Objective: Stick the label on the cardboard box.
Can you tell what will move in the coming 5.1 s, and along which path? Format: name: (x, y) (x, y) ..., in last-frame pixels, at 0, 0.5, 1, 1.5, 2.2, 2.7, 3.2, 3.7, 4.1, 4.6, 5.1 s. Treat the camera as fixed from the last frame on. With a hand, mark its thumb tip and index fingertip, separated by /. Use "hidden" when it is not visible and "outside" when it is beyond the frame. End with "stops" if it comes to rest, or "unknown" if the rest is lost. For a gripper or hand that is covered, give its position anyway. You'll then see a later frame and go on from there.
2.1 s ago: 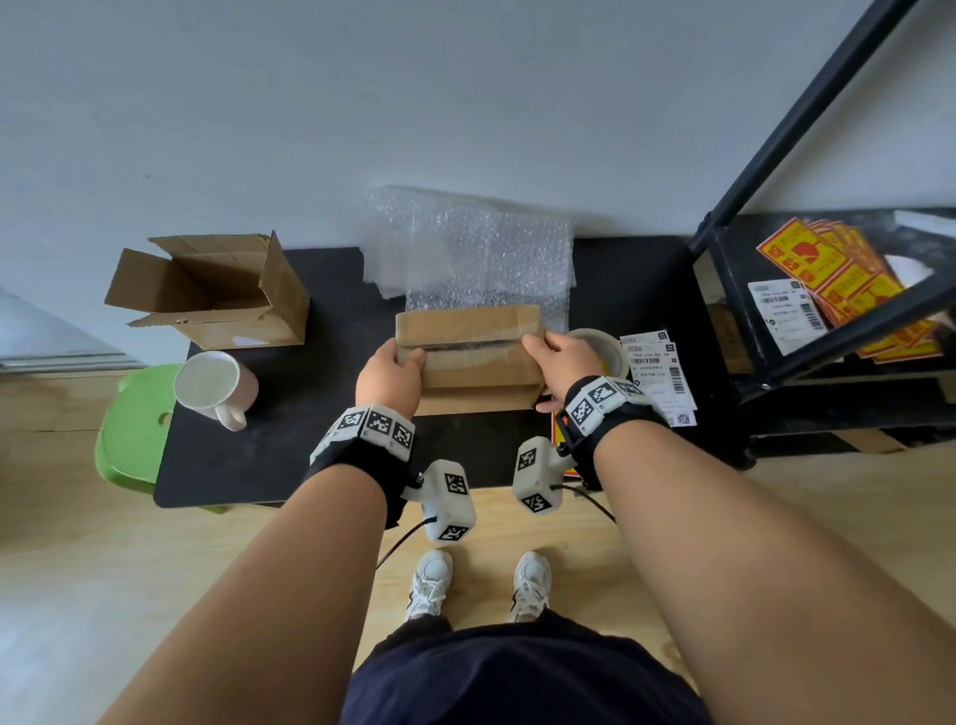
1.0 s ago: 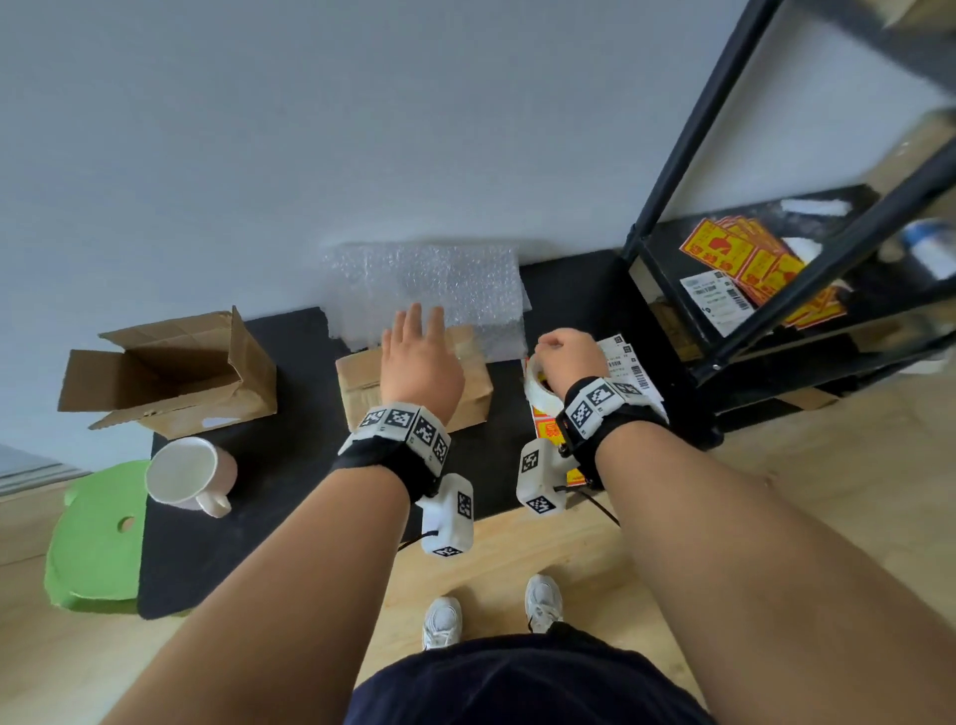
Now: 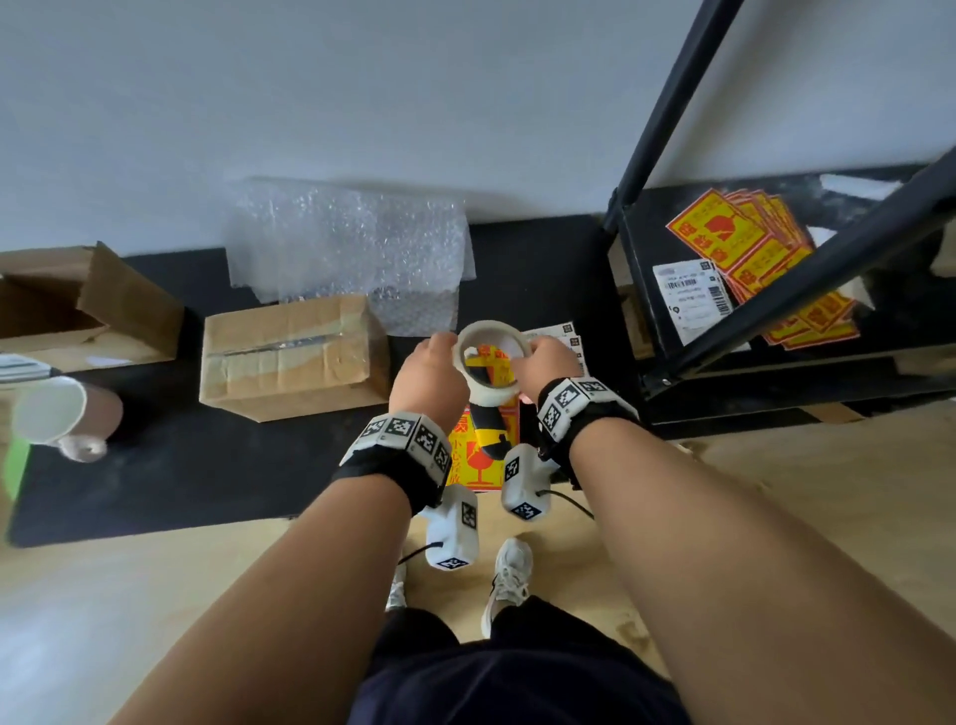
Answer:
roll of clear tape: (491, 360) (590, 325) (576, 283) stops
black and yellow utility knife: (487, 417) (487, 417) (487, 417) (487, 417) (481, 400) (515, 386) (532, 389) (532, 404) stops
fragile sticker backing sheet: (478, 433) (478, 433) (478, 433) (478, 433) (478, 433) (478, 433) (478, 433) (487, 421) stops
yellow and red fragile sticker: hidden hidden hidden hidden (479, 450) (479, 450) (479, 450) (474, 467) (477, 469) (478, 469) (486, 460)
left hand: (448, 363)/(458, 342) (496, 376)/(502, 337) (492, 343)/(498, 307) (476, 346)/(479, 312) (433, 439)/(453, 403) (436, 452)/(448, 412) (448, 465)/(441, 412) (430, 474)/(447, 431) (430, 470)/(449, 436) (427, 461)/(443, 441) (445, 380)/(452, 338)
right hand: (513, 355)/(515, 357) (603, 349)/(614, 353) (600, 294)/(612, 296) (591, 295)/(606, 273) (488, 411)/(510, 389) (518, 411)/(540, 391) (535, 408)/(539, 406) (504, 443)/(512, 432) (522, 449)/(519, 442) (509, 434)/(513, 430) (527, 418)/(524, 418)

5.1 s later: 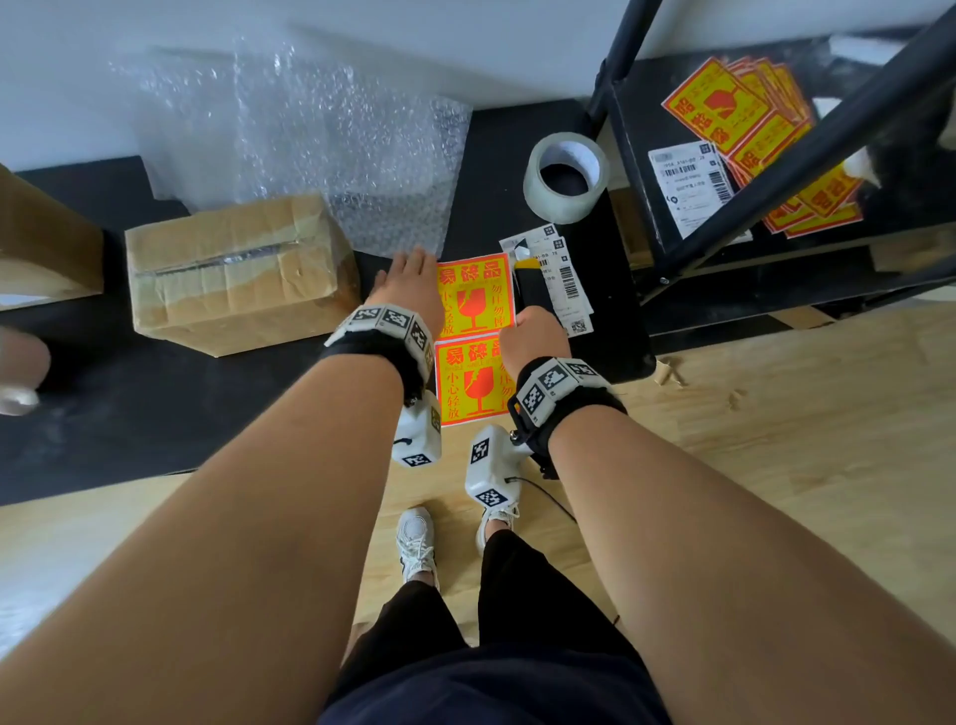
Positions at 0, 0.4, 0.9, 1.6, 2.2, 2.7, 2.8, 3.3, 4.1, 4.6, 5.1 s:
fragile sticker backing sheet: (474, 338) (478, 336) (496, 277) (457, 277) (457, 281) (458, 298) (458, 299) (457, 294) (453, 303) (454, 306) (454, 318)
yellow and red fragile sticker: (475, 380) (476, 378) (490, 329) (455, 313) (455, 320) (449, 329) (449, 330) (452, 331) (453, 329) (451, 327) (479, 358)
left hand: (424, 296)/(427, 248) (419, 298)/(426, 248) (430, 256)/(424, 215) (425, 329)/(415, 339) (408, 349)/(409, 340) (413, 347)/(419, 337) (414, 344)/(422, 334) (428, 344)/(435, 335) (436, 346)/(427, 336) (434, 343)/(435, 344) (410, 353)/(418, 347)
right hand: (516, 330)/(513, 330) (517, 324)/(525, 327) (535, 281)/(531, 293) (492, 341)/(489, 333) (490, 335)/(498, 304) (430, 351)/(436, 342) (435, 351)/(434, 342) (439, 346)/(434, 344) (442, 343)/(441, 343) (437, 348)/(438, 347) (476, 330)/(468, 336)

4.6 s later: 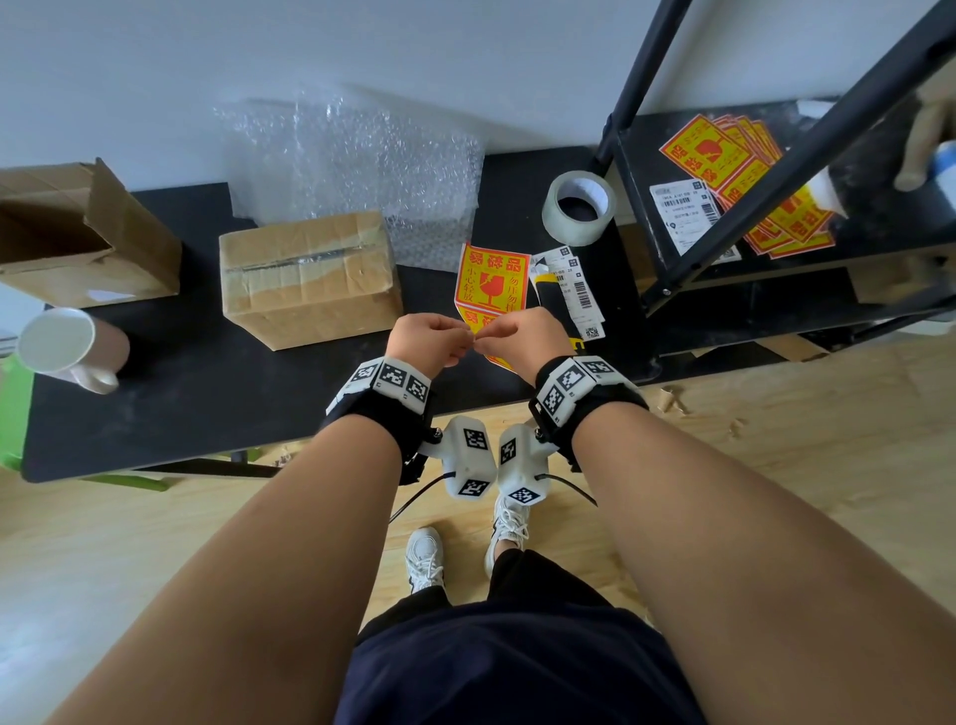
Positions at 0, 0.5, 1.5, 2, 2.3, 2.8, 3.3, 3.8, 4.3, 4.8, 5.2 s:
taped cardboard box: (309, 280) (309, 280) (309, 280) (309, 280) (309, 280) (309, 280) (309, 280) (312, 274) (296, 272) (289, 249) (299, 254)
yellow and red fragile sticker: (482, 326) (506, 355) (520, 263) (483, 233) (460, 240) (391, 300) (350, 329) (354, 324) (322, 262) (313, 245) (300, 248)
left hand: (470, 336)/(471, 336) (448, 345)/(457, 339) (455, 346)/(470, 340) (473, 219)/(464, 263) (431, 255)/(432, 278) (352, 303)/(358, 320) (260, 313)/(270, 339) (243, 326)/(226, 309) (245, 287)/(244, 269) (302, 265)/(253, 237) (279, 255)/(258, 248)
right hand: (473, 339)/(474, 340) (506, 326)/(498, 332) (569, 274)/(552, 272) (495, 267)/(487, 267) (475, 274)/(466, 269) (430, 289)/(442, 314) (387, 317)/(391, 333) (375, 313)/(379, 319) (335, 261)/(335, 258) (326, 240)/(325, 242) (292, 234)/(328, 259)

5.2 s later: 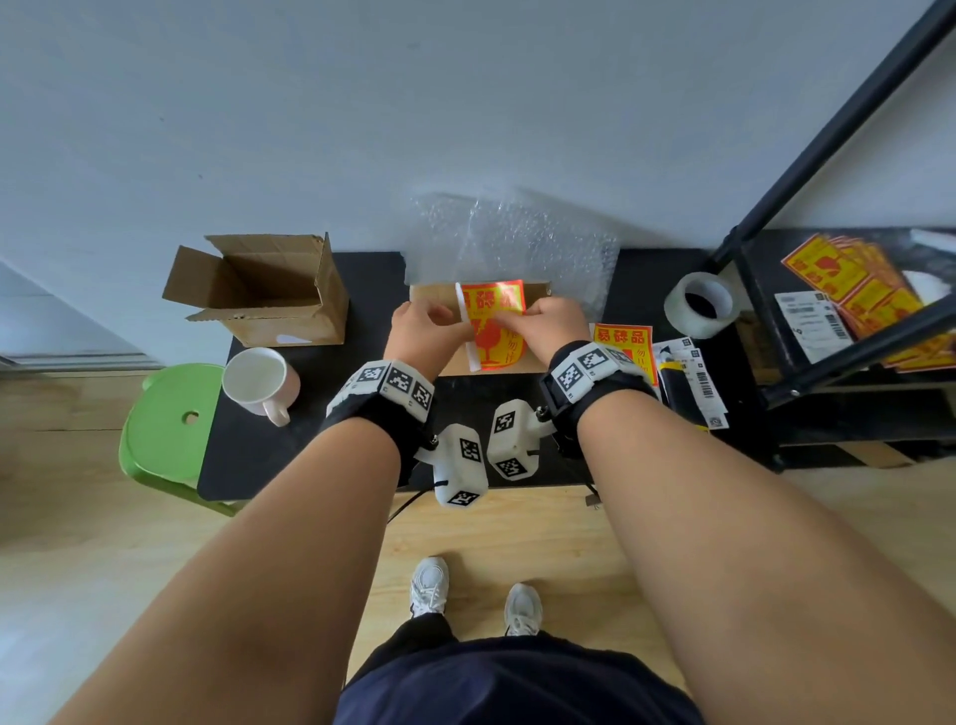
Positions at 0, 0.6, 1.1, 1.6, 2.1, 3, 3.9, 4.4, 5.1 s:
left hand: (475, 329)/(456, 321) (498, 333)/(460, 326) (457, 289)/(450, 325) (445, 309)/(452, 322) (446, 307)/(442, 321) (445, 305)/(439, 322) (442, 273)/(413, 284) (434, 284)/(413, 285) (456, 351)/(402, 278)
right hand: (490, 313)/(511, 335) (498, 319)/(515, 341) (503, 315)/(517, 338) (500, 313)/(520, 335) (501, 311)/(513, 335) (503, 314)/(515, 330) (489, 288)/(546, 293) (517, 282)/(545, 294) (513, 357)/(557, 294)

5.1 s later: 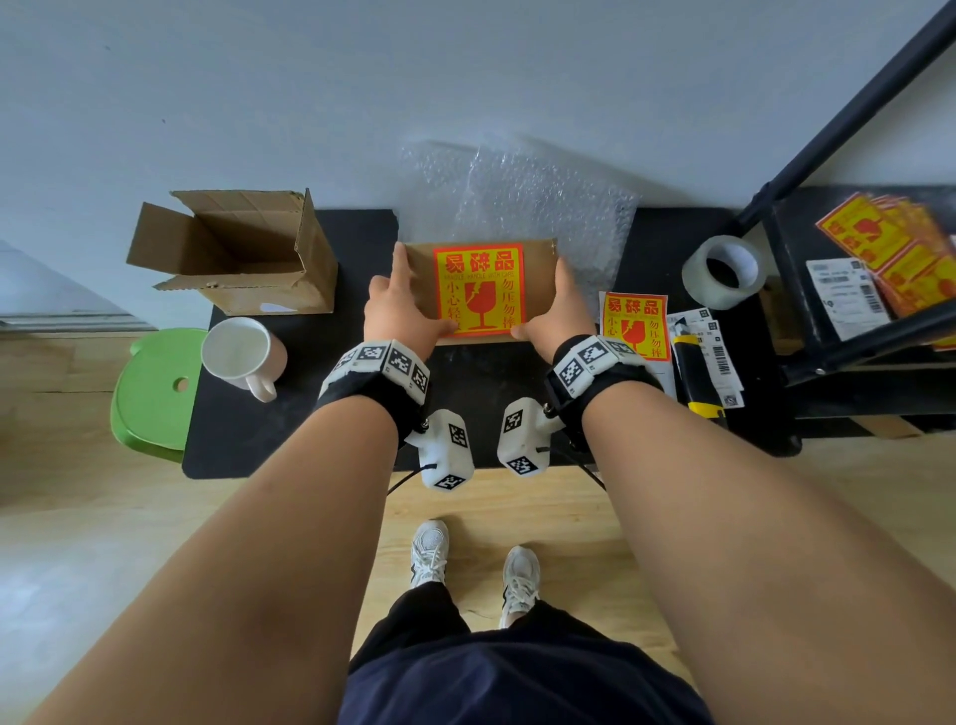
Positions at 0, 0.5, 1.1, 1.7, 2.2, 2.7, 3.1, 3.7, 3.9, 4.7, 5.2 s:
taped cardboard box: (480, 290) (480, 294) (479, 296) (481, 302) (480, 294) (483, 299) (478, 304) (486, 314) (491, 312) (457, 315) (457, 315)
yellow and red fragile sticker: (480, 290) (482, 294) (480, 299) (482, 302) (480, 292) (483, 299) (477, 336) (477, 355) (501, 356) (453, 357) (453, 357)
left hand: (453, 323)/(393, 242) (451, 335)/(391, 248) (459, 327)/(394, 253) (434, 274)/(407, 280) (449, 337)/(422, 296) (443, 343)/(412, 284) (418, 337)/(408, 327) (412, 304)/(416, 256) (490, 287)/(507, 234) (686, 373)/(698, 341) (705, 406)/(701, 366)
right hand: (515, 330)/(566, 261) (483, 327)/(570, 267) (521, 303)/(559, 265) (526, 276)/(553, 277) (521, 339)/(567, 269) (507, 335)/(567, 278) (520, 341)/(549, 311) (583, 340)/(590, 309) (624, 329)/(632, 306) (758, 391)/(758, 383) (722, 397)/(746, 378)

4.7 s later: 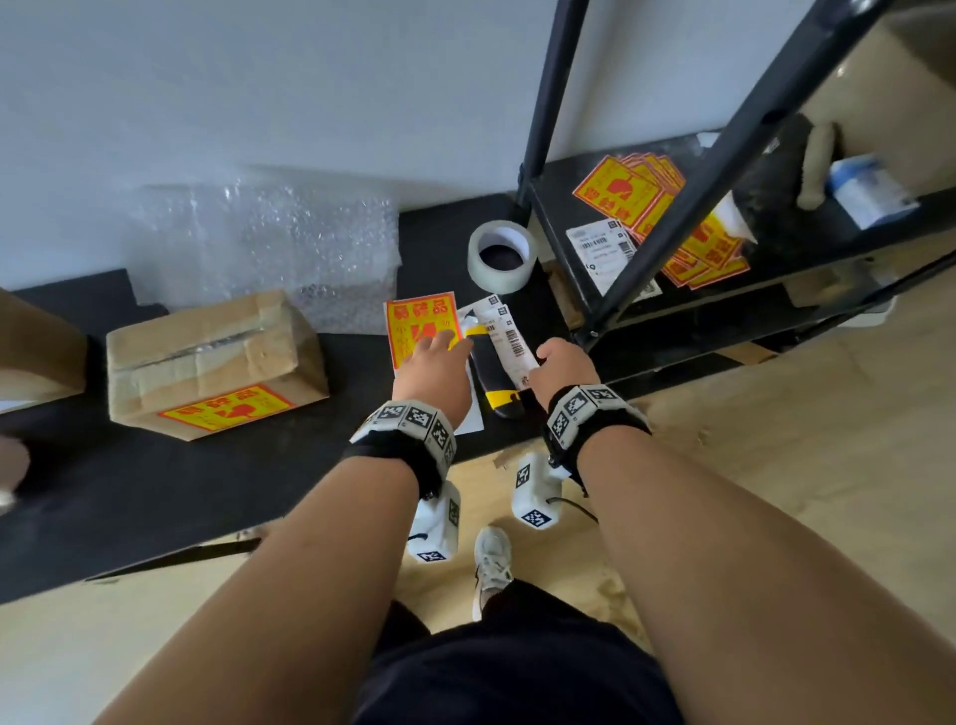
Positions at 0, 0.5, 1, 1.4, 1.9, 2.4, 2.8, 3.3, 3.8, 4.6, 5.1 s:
white shipping label: (505, 338) (505, 338) (501, 336) (499, 336) (482, 289) (406, 272) (377, 273) (376, 277) (421, 287) (433, 280) (449, 280)
left hand: (456, 370)/(468, 334) (494, 395)/(487, 355) (493, 392)/(485, 355) (491, 395)/(486, 356) (470, 337)/(455, 323) (373, 310)/(360, 294) (370, 317)/(364, 308) (360, 320)/(365, 304) (382, 314)/(391, 315) (380, 306)/(399, 304) (383, 302)/(402, 304)
right hand: (538, 368)/(544, 358) (518, 380)/(539, 355) (521, 375)/(537, 355) (521, 361)/(523, 360) (526, 308)/(512, 316) (440, 313)/(440, 321) (412, 311)/(412, 328) (391, 322)/(390, 325) (394, 323)/(392, 335) (399, 317)/(405, 328) (406, 323)/(404, 330)

